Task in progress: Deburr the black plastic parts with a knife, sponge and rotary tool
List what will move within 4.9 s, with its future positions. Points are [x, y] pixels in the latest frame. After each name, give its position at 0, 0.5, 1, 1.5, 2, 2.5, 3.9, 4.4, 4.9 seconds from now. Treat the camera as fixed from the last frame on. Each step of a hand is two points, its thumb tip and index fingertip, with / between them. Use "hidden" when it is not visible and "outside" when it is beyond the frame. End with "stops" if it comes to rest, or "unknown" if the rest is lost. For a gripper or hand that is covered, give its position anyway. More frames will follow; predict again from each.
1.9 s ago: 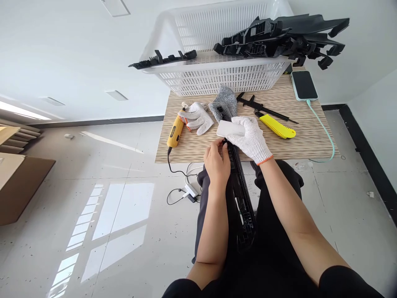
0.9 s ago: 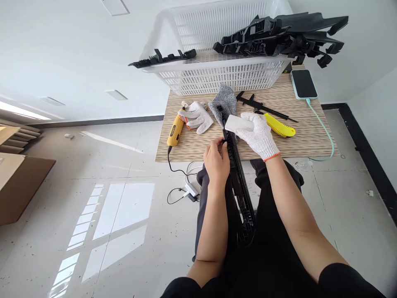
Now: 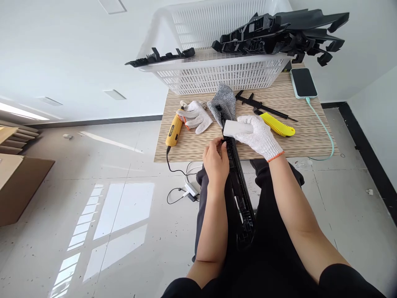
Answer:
rectangular sanding sponge: [238, 128] [242, 129] [237, 129] [233, 129] [230, 129] [230, 129] [237, 127] stops
left hand: [223, 143]/[223, 140] [224, 143]/[224, 139] [224, 143]/[225, 139] [224, 144]/[217, 133] [224, 144]/[217, 132] [224, 143]/[219, 133] [224, 143]/[224, 136] stops
right hand: [235, 136]/[238, 122] [239, 136]/[240, 122] [238, 136]/[235, 121] [234, 136]/[230, 121] [231, 136]/[226, 120] [231, 136]/[227, 119] [238, 134]/[233, 120] [237, 133]/[230, 124] [236, 126]/[230, 126]

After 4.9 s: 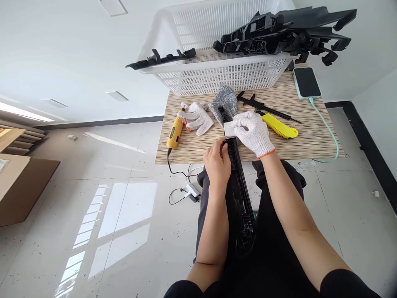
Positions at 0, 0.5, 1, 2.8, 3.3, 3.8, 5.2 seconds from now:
right hand: [237, 128]/[231, 128] [237, 128]/[236, 114] [239, 124]/[247, 115] [246, 121]/[248, 117] [246, 121]/[246, 115] [246, 124]/[247, 114] [238, 126]/[237, 114]

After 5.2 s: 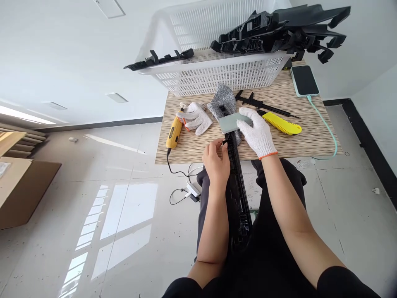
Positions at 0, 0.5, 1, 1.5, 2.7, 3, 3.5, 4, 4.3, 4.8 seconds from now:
rectangular sanding sponge: [234, 123] [237, 123] [242, 125] [234, 129] [231, 128] [225, 131] [230, 128] [233, 130] [232, 130] [225, 125]
right hand: [237, 125]/[236, 113] [239, 123]/[238, 112] [243, 128]/[243, 118] [236, 131]/[238, 121] [232, 131]/[235, 121] [230, 131]/[230, 120] [237, 125]/[237, 116] [239, 130]/[239, 121] [236, 130]/[237, 122] [234, 135]/[234, 126]

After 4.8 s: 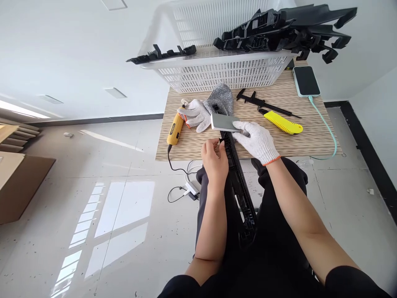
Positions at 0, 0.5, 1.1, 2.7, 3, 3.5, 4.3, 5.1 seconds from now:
rectangular sanding sponge: [226, 123] [232, 97] [227, 94] stops
long black plastic trim part: [237, 175] [237, 177] [237, 170] hidden [221, 82] [214, 69] [230, 89] [258, 88]
yellow corded rotary tool: [176, 128] [176, 128] [176, 128] [176, 128] [176, 128] [176, 128] [176, 123] [177, 29]
right hand: [235, 132]/[235, 124] [235, 129]/[237, 113] [254, 178]/[245, 171] unknown

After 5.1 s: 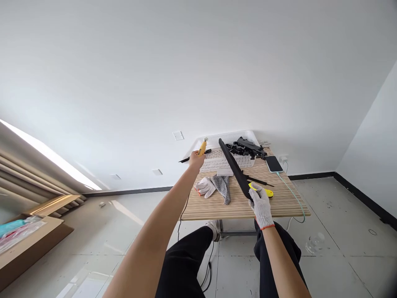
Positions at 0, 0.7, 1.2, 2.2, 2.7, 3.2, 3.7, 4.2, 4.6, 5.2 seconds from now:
yellow corded rotary tool: [202, 151] [202, 152] [204, 154] [208, 161] [215, 172] [228, 191] [228, 191] [210, 167] [205, 155] [207, 157]
left hand: [205, 155]/[200, 150] [204, 159]/[200, 153] [204, 162]/[202, 155] [206, 171]/[206, 162] [210, 181]/[212, 172] [219, 201]/[224, 190] [220, 201]/[224, 191] [206, 176]/[207, 168] [204, 163]/[204, 156] [204, 166]/[205, 158]
right hand: [250, 189]/[251, 185] [261, 186]/[265, 182] [260, 185]/[264, 182] [261, 185]/[265, 182] [260, 186]/[261, 184] stops

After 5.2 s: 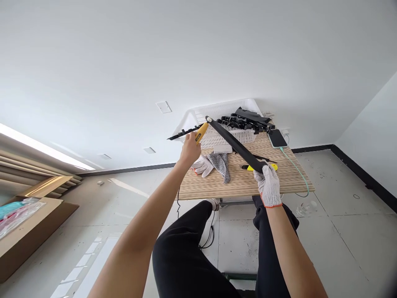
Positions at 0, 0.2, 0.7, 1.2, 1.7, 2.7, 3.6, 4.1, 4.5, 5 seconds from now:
yellow corded rotary tool: [201, 133] [205, 136] [226, 159] [235, 172] [227, 170] [211, 142] [210, 143] stops
left hand: [199, 144]/[199, 135] [202, 148]/[203, 138] [218, 171]/[223, 160] [225, 184]/[231, 171] [215, 182]/[218, 175] [201, 153]/[202, 150] [201, 155]/[203, 152] stops

